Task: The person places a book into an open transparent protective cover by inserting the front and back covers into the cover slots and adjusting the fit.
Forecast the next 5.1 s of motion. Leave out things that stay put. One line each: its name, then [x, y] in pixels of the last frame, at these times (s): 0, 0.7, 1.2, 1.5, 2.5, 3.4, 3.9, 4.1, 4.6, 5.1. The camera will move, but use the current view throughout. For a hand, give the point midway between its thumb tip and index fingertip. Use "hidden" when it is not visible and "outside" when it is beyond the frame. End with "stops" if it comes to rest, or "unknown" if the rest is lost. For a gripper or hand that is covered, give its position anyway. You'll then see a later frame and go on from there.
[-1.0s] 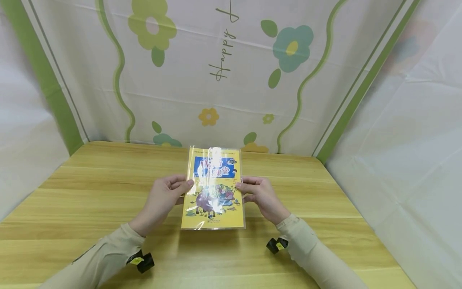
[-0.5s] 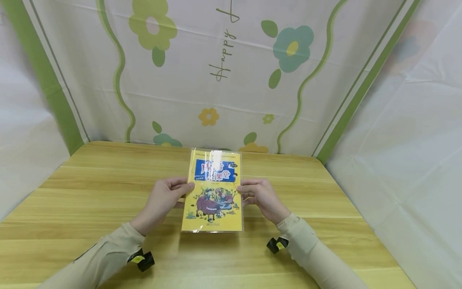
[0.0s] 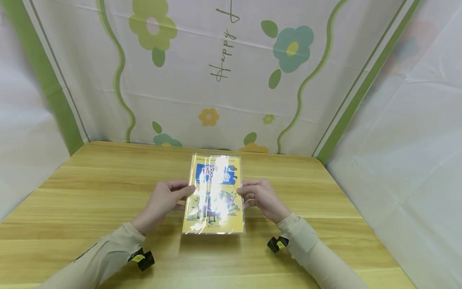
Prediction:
yellow book in transparent cover: [214, 193] [215, 197] [215, 199] [216, 200] [216, 202] stops
left hand: [193, 188] [192, 191] [190, 194] [191, 196] [191, 201] [193, 201] [195, 202] [196, 203] [200, 205] [201, 205]
right hand: [237, 192] [237, 197] [236, 198] [237, 200] [239, 202] stops

